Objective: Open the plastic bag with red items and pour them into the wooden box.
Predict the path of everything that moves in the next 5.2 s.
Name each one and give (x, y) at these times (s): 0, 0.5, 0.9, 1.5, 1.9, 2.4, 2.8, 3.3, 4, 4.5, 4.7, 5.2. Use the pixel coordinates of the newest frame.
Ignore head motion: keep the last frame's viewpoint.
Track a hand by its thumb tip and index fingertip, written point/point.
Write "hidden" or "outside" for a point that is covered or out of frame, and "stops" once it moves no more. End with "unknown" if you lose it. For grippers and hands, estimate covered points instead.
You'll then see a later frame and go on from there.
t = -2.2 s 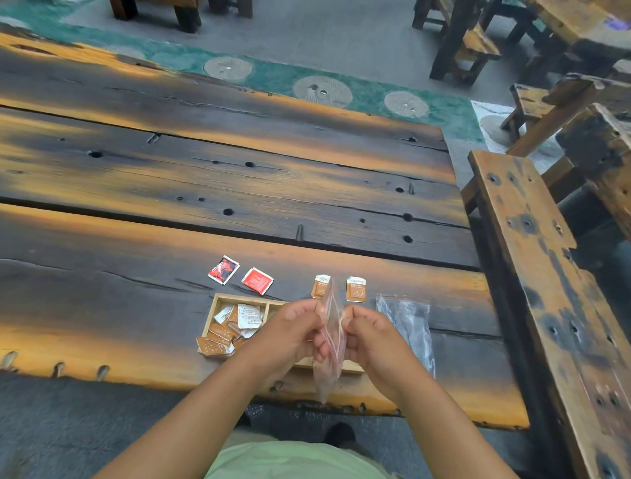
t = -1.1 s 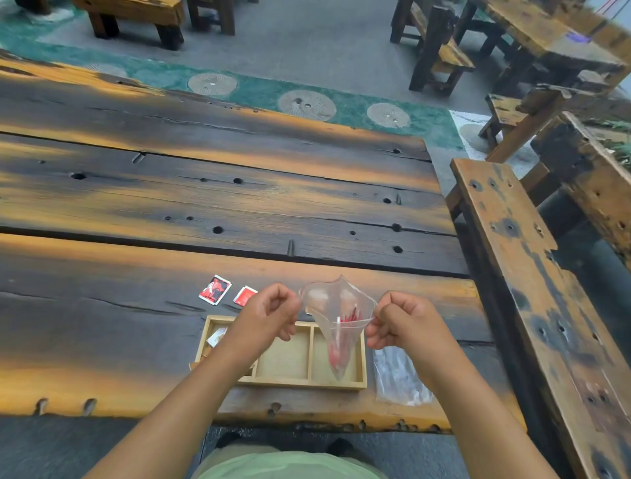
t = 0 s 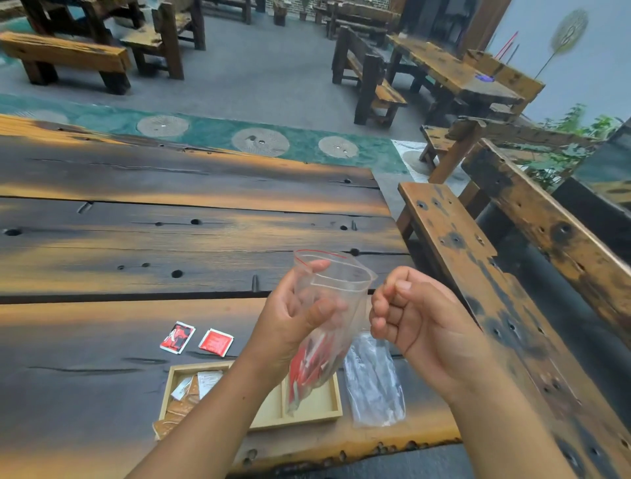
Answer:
clear zip plastic bag: (325, 321) (327, 322) (323, 361) (317, 400) (315, 398) (313, 403) (315, 408) (319, 416) (331, 408) (363, 406) (384, 397) (385, 371)
clear zip plastic bag: (374, 378) (374, 378) (374, 378) (374, 378) (374, 378) (374, 378) (374, 378) (374, 378) (374, 378) (374, 378) (374, 378) (395, 355)
bunch of red tea packets: (310, 363) (306, 365) (319, 407) (314, 441) (312, 430) (306, 408) (306, 384) (309, 377) stops
left hand: (342, 307)/(331, 266) (336, 301)/(339, 262) (325, 310)/(333, 310) (308, 360)/(334, 378) (307, 365)/(332, 387) (306, 372)/(326, 387) (305, 370)/(328, 380) (306, 379)/(328, 388) (307, 367)/(337, 384) (340, 352)/(345, 360) (347, 351)/(354, 350) (353, 339)/(358, 337)
right hand: (391, 288)/(389, 296) (323, 373)/(311, 323) (329, 396)/(319, 385) (318, 428)/(313, 430) (317, 413)/(309, 421) (317, 412)/(312, 420) (319, 419)/(314, 425) (326, 428)/(319, 435) (338, 423)/(328, 428) (369, 440)/(369, 439) (391, 427)/(398, 438) (403, 412)/(404, 418)

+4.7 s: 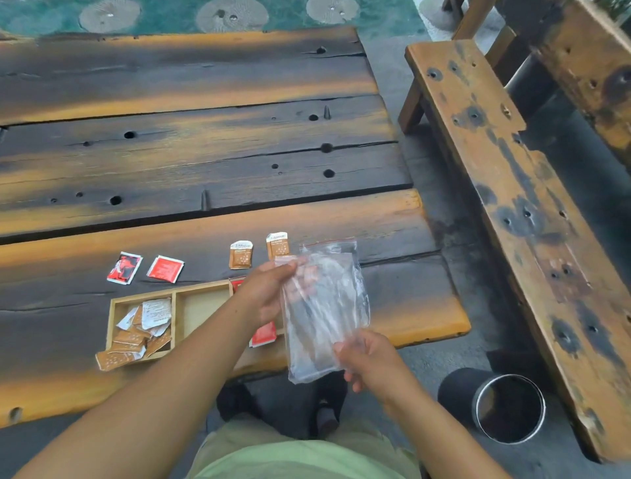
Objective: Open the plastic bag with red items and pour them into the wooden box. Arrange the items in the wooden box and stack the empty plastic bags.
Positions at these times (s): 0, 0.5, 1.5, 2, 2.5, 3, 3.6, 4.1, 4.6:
clear zip plastic bag: (323, 318) (338, 291) (346, 311) (344, 300) (338, 298) (359, 296) (362, 288) (367, 293) (367, 293)
clear zip plastic bag: (337, 259) (339, 262) (342, 269) (337, 282) (341, 283) (355, 282) stops
bunch of red tea packets: (257, 324) (257, 324) (257, 324) (257, 324) (257, 324) (257, 324) (257, 324) (256, 307) (258, 312)
left hand: (296, 269)/(306, 266) (313, 252)/(318, 250) (326, 274)/(332, 262) (321, 256)/(328, 258) (313, 253)/(320, 250) (331, 255)/(342, 250) (315, 280)/(317, 271) (239, 286)/(239, 267) (248, 286)/(248, 279)
right hand: (335, 346)/(342, 355) (364, 322)/(367, 327) (357, 309)/(341, 298) (357, 314)/(345, 300) (352, 322)/(342, 287) (385, 312)/(367, 282) (344, 304)/(337, 284) (272, 281)/(273, 263) (265, 282)/(268, 282)

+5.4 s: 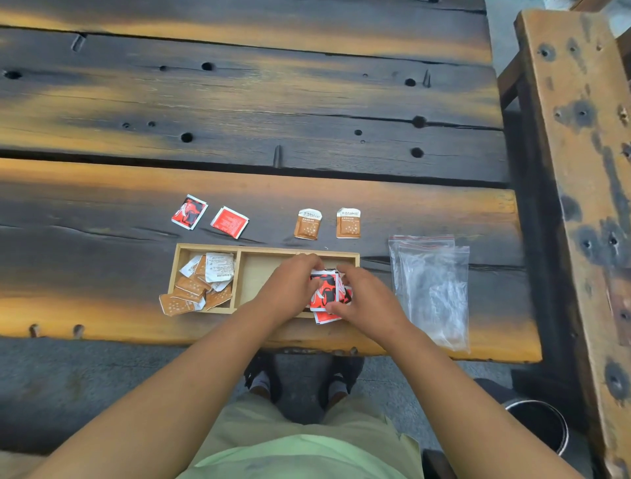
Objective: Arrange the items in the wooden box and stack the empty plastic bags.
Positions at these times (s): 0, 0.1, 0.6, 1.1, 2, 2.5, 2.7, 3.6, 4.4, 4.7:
bunch of red tea packets: (328, 294) (329, 295) (329, 288) (321, 289) (320, 283) stops
left hand: (320, 276)/(320, 268) (319, 276)/(321, 268) (320, 276)/(325, 259) (306, 276)/(311, 265) (178, 305)/(184, 298) (187, 298)/(188, 292) (186, 300)/(193, 297) (195, 290)/(203, 272) (181, 223)/(175, 218) (192, 220)/(179, 209)
right hand: (327, 306)/(337, 274) (325, 318)/(334, 271) (329, 304)/(338, 261) (329, 288)/(326, 277) (205, 303)/(212, 269) (221, 293)/(219, 263) (214, 288)/(215, 261) (213, 290)/(220, 272) (200, 213)/(204, 210) (192, 210)/(199, 195)

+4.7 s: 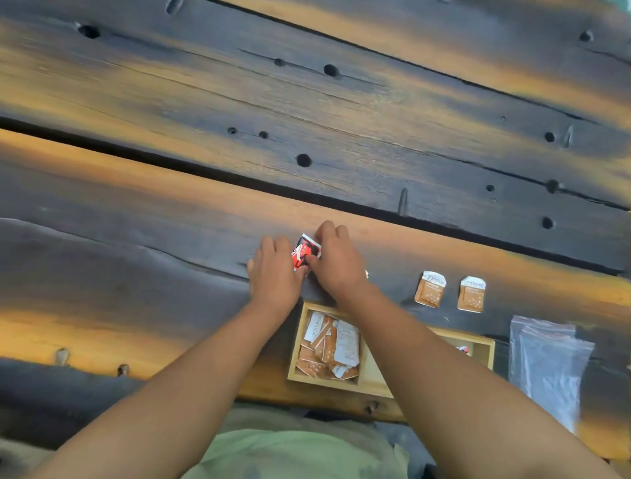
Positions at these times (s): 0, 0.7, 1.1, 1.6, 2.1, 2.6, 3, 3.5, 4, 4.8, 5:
bunch of red tea packets: (463, 351) (463, 351) (463, 351) (457, 376) (452, 375) stops
red and black tea packet: (306, 252) (372, 284) (447, 356) (460, 379) (457, 388) stops
red tea packet: (347, 275) (347, 275) (347, 275) (347, 275) (347, 275) (349, 275) (349, 277) (404, 297) (462, 360) (457, 365) (457, 365)
left hand: (304, 264)/(289, 248) (371, 286)/(376, 275) (440, 350)/(448, 343) (460, 374)/(462, 370) (442, 353)/(445, 347) (336, 275)/(337, 263) (346, 279)/(344, 259) (401, 292)/(398, 278) (457, 350)/(458, 344) (439, 314)/(439, 313) (430, 301)/(414, 288)
right hand: (308, 255)/(318, 239) (382, 290)/(392, 296) (461, 358)/(472, 368) (465, 381)/(477, 376) (459, 358)/(467, 358) (362, 284)/(373, 271) (348, 281)/(362, 270) (413, 298)/(427, 299) (472, 359)/(488, 357) (465, 315)/(469, 309) (446, 293)/(448, 278)

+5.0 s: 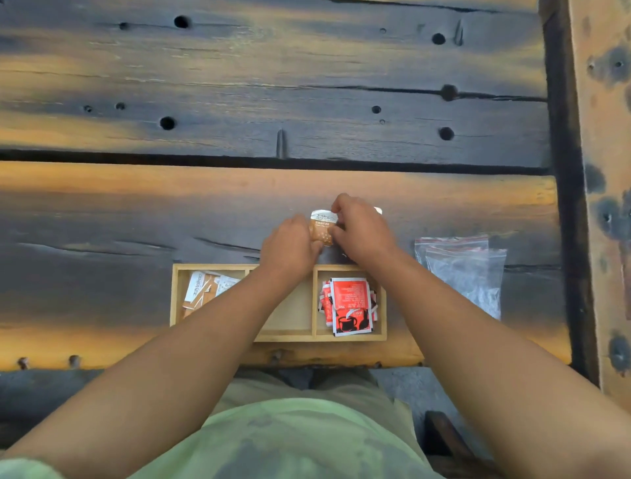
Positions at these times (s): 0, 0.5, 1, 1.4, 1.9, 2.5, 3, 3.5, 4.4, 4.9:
bunch of brown tea packets: (205, 290) (205, 290) (205, 290) (205, 290) (208, 312) (209, 306) stops
brown and white tea packet: (322, 226) (318, 223) (253, 238) (206, 297) (207, 296) hidden hidden (209, 320) stops
brown and white tea packet: (377, 212) (377, 212) (377, 212) (377, 212) (377, 212) (377, 212) (366, 225) (365, 229) (236, 256) (211, 287)
left hand: (321, 240)/(305, 231) (321, 228)/(307, 224) (250, 241)/(247, 233) (196, 291)/(196, 290) (206, 309)/(204, 298) (264, 263)/(260, 263) (350, 230)/(340, 229) (365, 231)/(354, 226) (230, 253)/(227, 246) (203, 281)/(199, 272)
right hand: (333, 228)/(334, 212) (328, 215)/(330, 214) (268, 236)/(271, 231) (207, 295)/(220, 289) (210, 306)/(219, 290) (305, 251)/(309, 248) (367, 225)/(372, 207) (370, 223)/(374, 212) (247, 255)/(259, 261) (222, 281)/(234, 292)

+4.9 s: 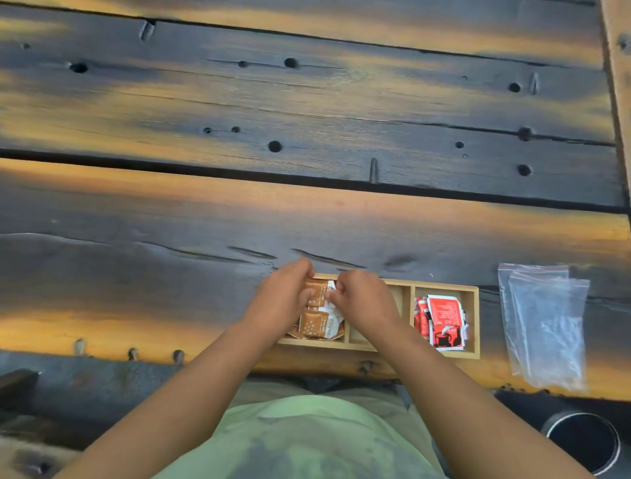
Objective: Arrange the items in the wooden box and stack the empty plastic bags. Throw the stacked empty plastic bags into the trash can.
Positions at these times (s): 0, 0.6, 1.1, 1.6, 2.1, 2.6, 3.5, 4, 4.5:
clear zip plastic bag: (549, 331) (549, 331) (549, 331) (549, 331) (549, 331) (542, 331) (516, 265) (536, 224) (564, 255)
clear zip plastic bag: (532, 316) (532, 316) (532, 316) (532, 316) (532, 316) (535, 325) (504, 254) (520, 212) (545, 254)
left hand: (313, 287)/(311, 278) (314, 289)/(310, 270) (320, 277)/(317, 264) (429, 280)/(429, 281) (532, 327)/(515, 312) (541, 314)/(540, 314) (496, 247)/(495, 240) (480, 228)/(497, 194) (495, 207)/(528, 227)
right hand: (326, 289)/(342, 300) (324, 289)/(339, 292) (337, 285)/(346, 289) (460, 280)/(463, 281) (592, 314)/(601, 314) (565, 313)/(569, 309) (550, 262)/(544, 259) (581, 237)/(574, 207) outside

